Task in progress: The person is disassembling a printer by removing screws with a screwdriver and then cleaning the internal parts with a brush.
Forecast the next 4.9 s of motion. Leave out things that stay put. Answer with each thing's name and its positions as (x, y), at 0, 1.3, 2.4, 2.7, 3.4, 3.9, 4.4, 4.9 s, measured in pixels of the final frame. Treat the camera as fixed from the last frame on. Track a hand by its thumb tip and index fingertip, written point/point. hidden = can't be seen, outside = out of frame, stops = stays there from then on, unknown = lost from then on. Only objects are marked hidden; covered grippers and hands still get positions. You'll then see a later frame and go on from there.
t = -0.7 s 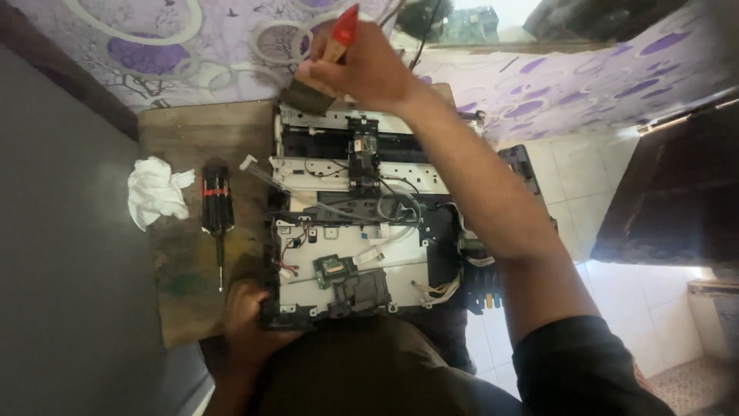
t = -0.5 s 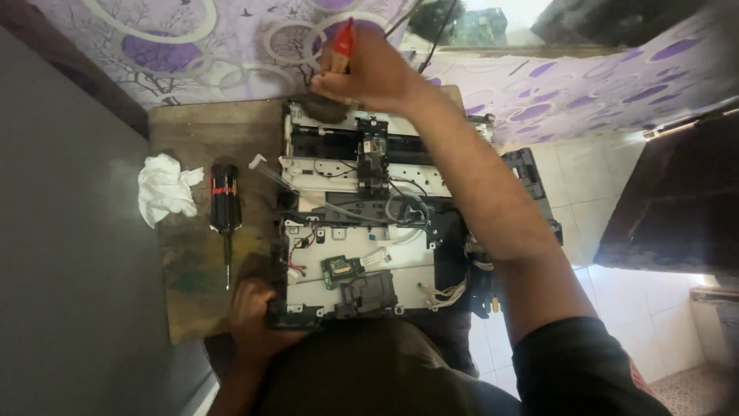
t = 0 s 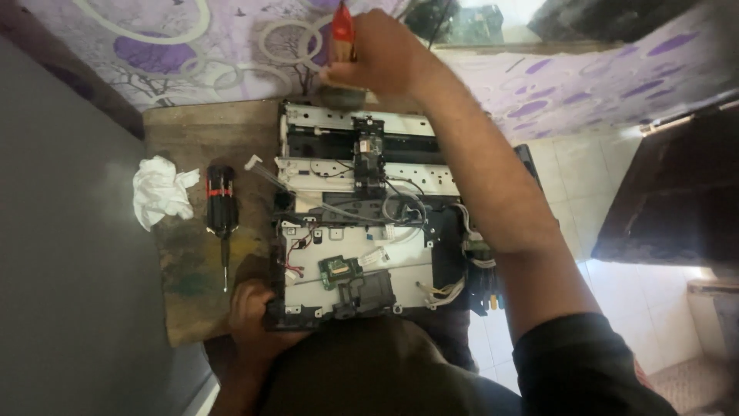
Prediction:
paintbrush with red-tipped wooden handle: (342, 55) (474, 101) (465, 161) (505, 163) (552, 203) (571, 223) (531, 234) (551, 224)
black oblong printer module: (368, 156) (368, 156) (368, 156) (368, 156) (368, 156) (368, 156) (357, 146) (354, 143)
left hand: (312, 320)/(277, 300) (307, 331)/(280, 301) (305, 331)/(272, 300) (311, 329)/(272, 305) (298, 334)/(280, 307) (320, 229)/(307, 199) (375, 153)/(333, 149) (361, 156)/(328, 149)
right hand: (335, 79)/(333, 61) (454, 107)/(463, 106) (446, 173)/(461, 177) (488, 173)/(497, 172) (522, 206)/(532, 198) (541, 225)/(551, 214) (539, 231)/(547, 221) (565, 220)/(572, 210)

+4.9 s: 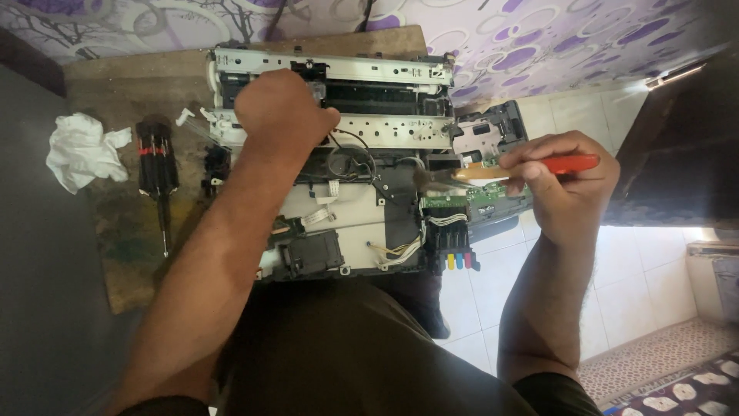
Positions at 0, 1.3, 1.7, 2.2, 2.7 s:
paintbrush with red-tipped wooden handle: (508, 172) (319, 66) (365, 79) (317, 73) (491, 99)
black oblong printer module: (312, 99) (156, 130) (144, 140) (156, 151) (168, 150)
left hand: (322, 115)/(287, 108) (188, 162)/(160, 181) (177, 173)/(146, 200) (192, 184)/(164, 201) (194, 189)/(165, 202)
right hand: (521, 167)/(529, 157) (304, 89)/(308, 86) (346, 99)/(360, 106) (306, 95)/(315, 87) (477, 111)/(480, 109)

